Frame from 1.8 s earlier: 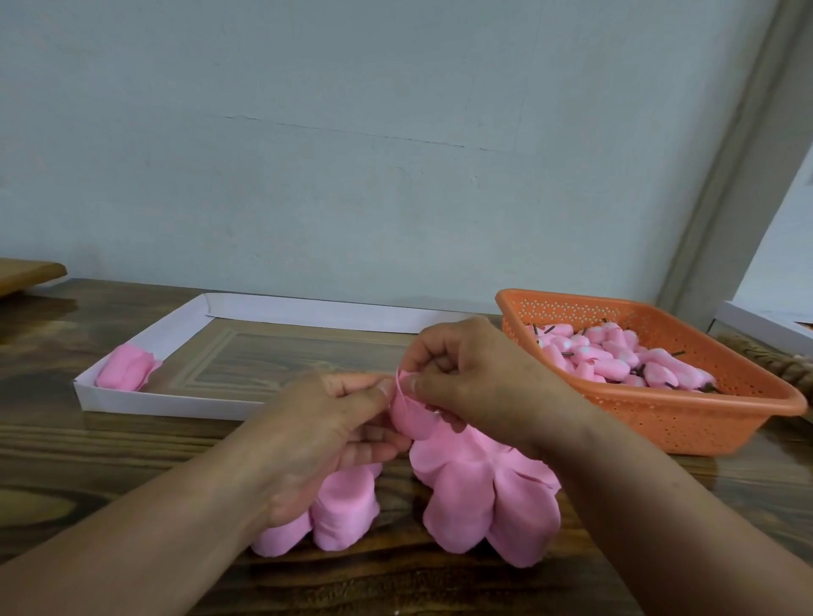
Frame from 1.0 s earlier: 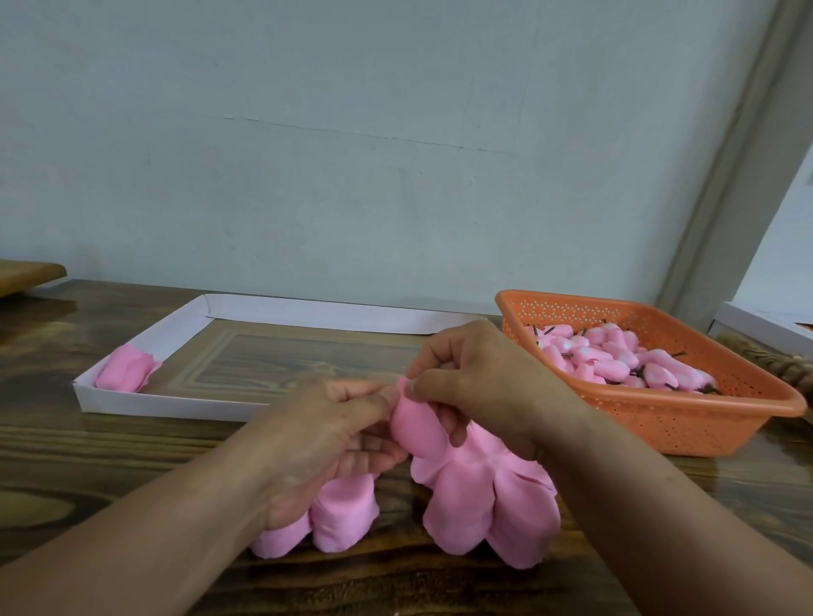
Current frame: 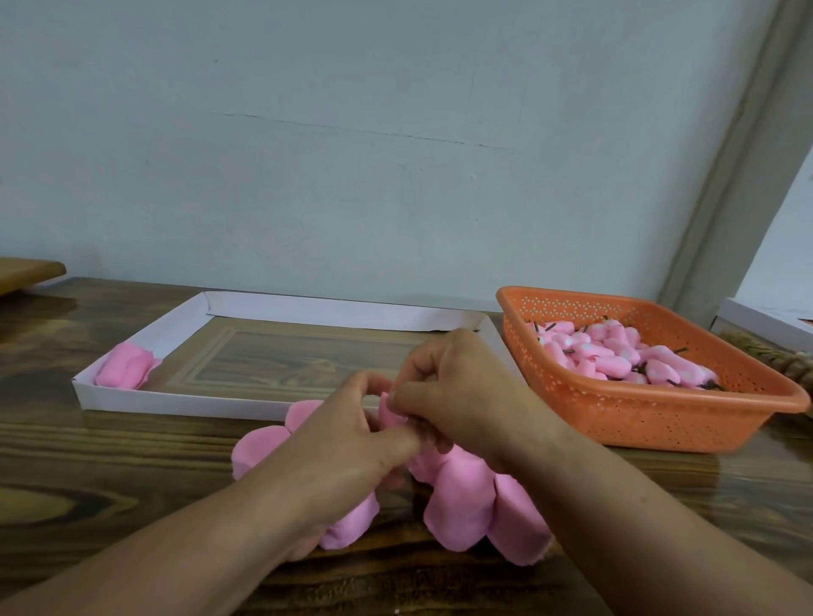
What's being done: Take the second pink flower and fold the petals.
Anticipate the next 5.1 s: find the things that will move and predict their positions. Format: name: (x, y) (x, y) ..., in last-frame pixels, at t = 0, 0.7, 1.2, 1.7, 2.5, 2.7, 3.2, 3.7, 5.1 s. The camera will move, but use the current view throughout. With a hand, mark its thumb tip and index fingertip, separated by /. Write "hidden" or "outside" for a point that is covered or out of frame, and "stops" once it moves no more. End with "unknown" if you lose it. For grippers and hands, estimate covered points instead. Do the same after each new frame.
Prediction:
pink rose bud with stem: (396, 414) (416, 406) (412, 405) (416, 405) (413, 419) (414, 417) (414, 413) stops
left hand: (439, 443)/(419, 401) (413, 431)/(431, 409) (422, 413)/(435, 404) (422, 442)/(439, 417) (419, 433)/(434, 423) (419, 430)/(433, 425) (402, 410)/(429, 428) (416, 415)/(432, 423) (378, 407)/(409, 380)
right hand: (397, 402)/(400, 413) (425, 370)/(433, 387) (424, 374)/(420, 388) (417, 391)/(413, 383) (407, 414)/(405, 401) (407, 399)/(409, 397) (409, 397)/(413, 394) (405, 387)/(412, 387) (422, 389)/(423, 397)

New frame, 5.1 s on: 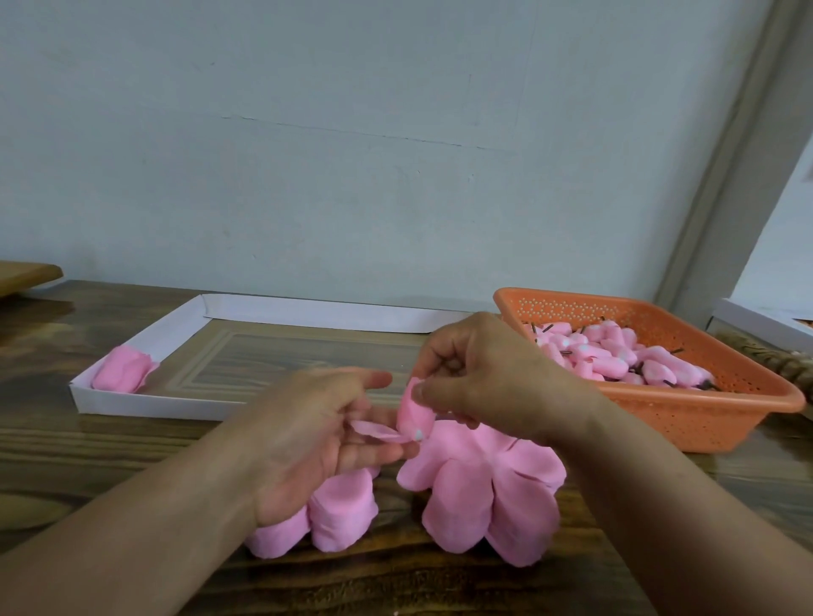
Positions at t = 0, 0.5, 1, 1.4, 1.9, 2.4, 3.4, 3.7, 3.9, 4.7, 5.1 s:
pink rose bud with stem: (414, 411) (414, 404) (435, 386) (422, 396) (419, 416) (410, 419) (408, 403) (407, 404) (408, 400) (406, 385) (396, 374)
left hand: (376, 409)/(407, 382) (373, 422)/(405, 387) (358, 448)/(430, 417) (412, 427)/(428, 408) (419, 446)/(437, 436) (412, 417)/(390, 396) (409, 394)/(431, 381) (409, 399)/(434, 403) (413, 396)/(439, 407) (403, 388)/(436, 379) (391, 375)/(415, 374)
right hand: (419, 391)/(420, 399) (422, 387)/(423, 397) (441, 367)/(445, 373) (429, 377)/(437, 382) (426, 390)/(426, 395) (425, 394)/(419, 403) (415, 369)/(418, 388) (408, 370)/(415, 386) (410, 367)/(416, 378) (402, 376)/(415, 371) (456, 414)/(396, 374)

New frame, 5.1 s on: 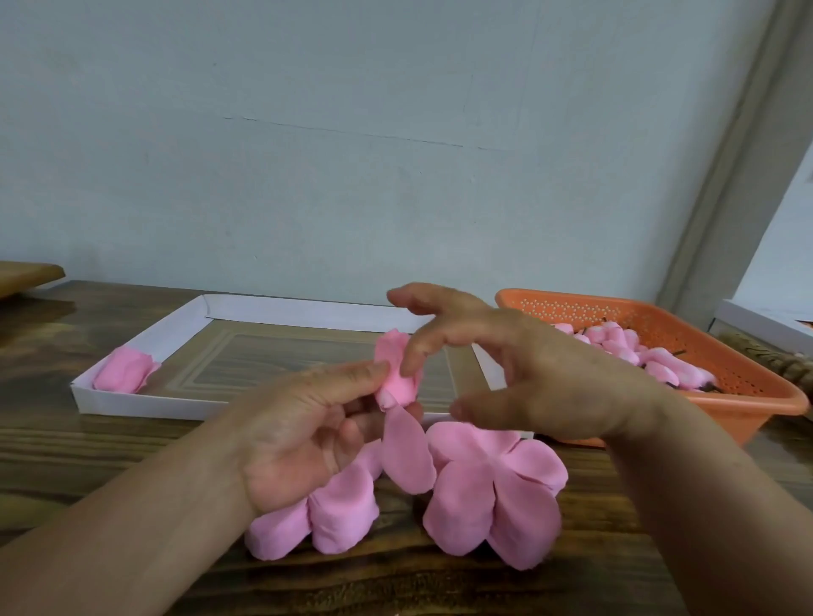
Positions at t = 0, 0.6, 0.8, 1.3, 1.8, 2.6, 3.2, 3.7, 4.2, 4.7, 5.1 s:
pink rose bud with stem: (398, 376) (403, 364) (402, 367) (398, 371) (403, 373) (410, 388) (419, 377) (414, 371) (411, 374) (411, 367) (407, 364)
left hand: (393, 377)/(417, 376) (390, 370)/(421, 367) (395, 383)/(424, 371) (423, 392)/(423, 374) (400, 404)/(425, 377) (402, 404)/(430, 388) (407, 400)/(438, 380) (407, 400)/(435, 380) (407, 403)/(435, 380) (403, 402)/(433, 376) (404, 396)/(431, 369)
right hand: (457, 416)/(397, 376) (409, 391)/(403, 382) (407, 378)/(407, 373) (405, 419)/(392, 401) (402, 403)/(417, 390) (395, 394)/(409, 389) (415, 379)/(421, 348) (441, 390)/(423, 367) (419, 408)/(417, 393) (444, 352)/(449, 361) (425, 374)/(423, 343)

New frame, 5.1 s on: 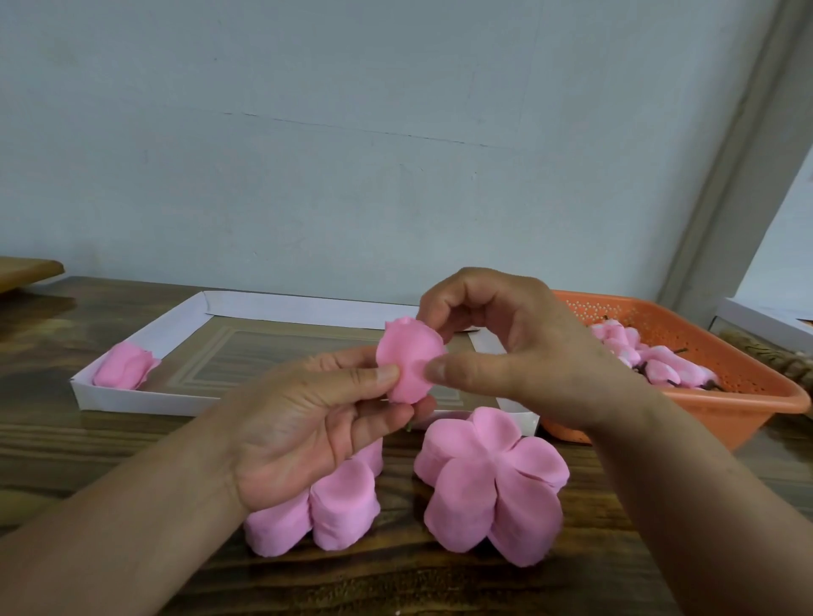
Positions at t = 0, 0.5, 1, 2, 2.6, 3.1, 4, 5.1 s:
pink rose bud with stem: (409, 361) (412, 363) (408, 370) (406, 370) (393, 366) (393, 380) (389, 351) (358, 335)
left hand: (407, 392)/(432, 366) (410, 394)/(433, 373) (413, 390)/(436, 367) (405, 394)/(432, 373) (410, 400)/(403, 364) (425, 425)/(408, 380) (392, 344)/(408, 353) (379, 312)/(396, 327)
right hand: (427, 371)/(426, 340) (422, 384)/(426, 358) (418, 363)/(429, 369) (424, 363)/(436, 370) (386, 365)/(411, 376) (391, 368)/(404, 376) (399, 336)/(412, 329) (355, 363)/(368, 360)

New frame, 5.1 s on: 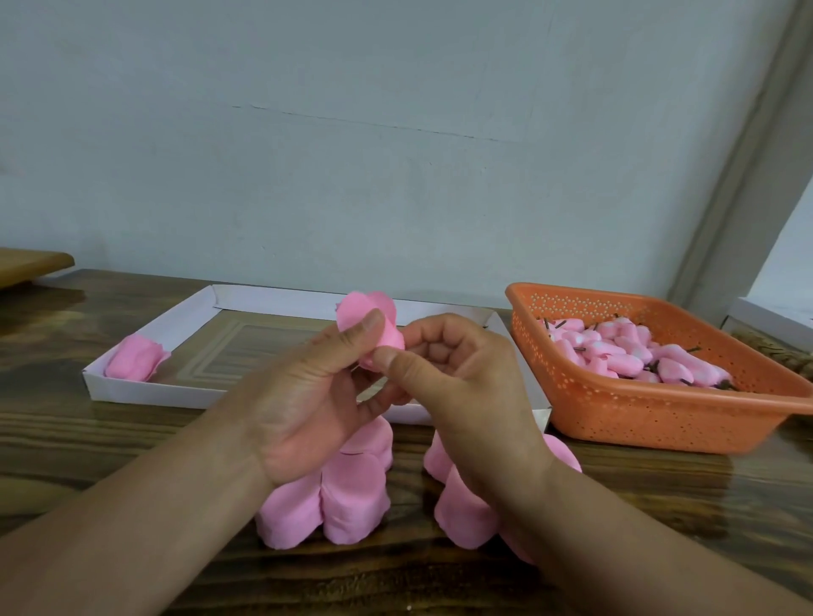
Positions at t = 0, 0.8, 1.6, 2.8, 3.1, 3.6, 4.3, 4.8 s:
pink rose bud with stem: (371, 329) (338, 339) (337, 333) (400, 358) (411, 352) (413, 359) (451, 345) (454, 340)
left hand: (395, 305)/(409, 321) (403, 311)/(417, 358) (380, 289)/(375, 366) (422, 383)/(427, 304) (464, 397)/(471, 317) (471, 406)/(468, 382) (353, 418)/(363, 378) (325, 390)/(327, 391)
right hand: (368, 357)/(381, 354) (355, 377)/(346, 394) (343, 379)/(360, 407) (384, 392)/(376, 354) (394, 379)/(390, 353) (405, 364)/(409, 364) (462, 328)/(465, 334) (466, 322)/(469, 326)

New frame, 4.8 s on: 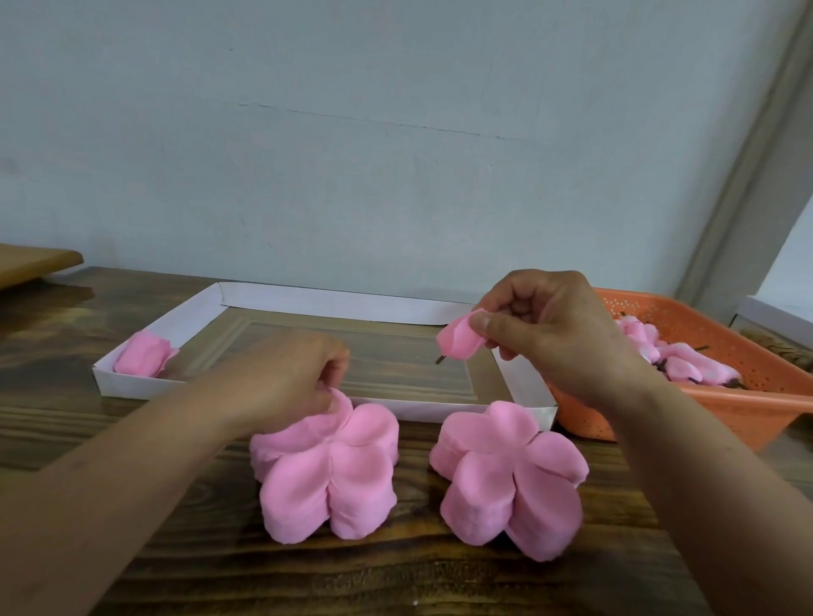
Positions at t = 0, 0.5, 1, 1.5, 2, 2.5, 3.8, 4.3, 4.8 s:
pink rose bud with stem: (461, 337) (456, 336) (433, 338) (445, 334) (440, 334) (437, 327) (426, 357) (409, 373) (419, 377)
pink five-petal flower layer: (328, 443) (330, 439) (399, 364) (402, 357) (404, 359) (403, 350) (413, 376) (396, 384) (409, 391)
left hand: (331, 387)/(334, 387) (334, 410)/(325, 408) (370, 358)/(355, 340) (391, 290)/(429, 319) (398, 341)/(412, 338) (394, 333)/(419, 331) (410, 353)/(424, 349) (395, 349)/(400, 353) (409, 358)/(424, 361)
right hand: (473, 319)/(476, 323) (466, 318)/(471, 321) (442, 321)/(453, 326) (456, 312)/(465, 318) (448, 314)/(456, 319) (449, 303)/(462, 314) (433, 340)/(443, 348) (419, 358)/(425, 369) (421, 353)/(426, 359)

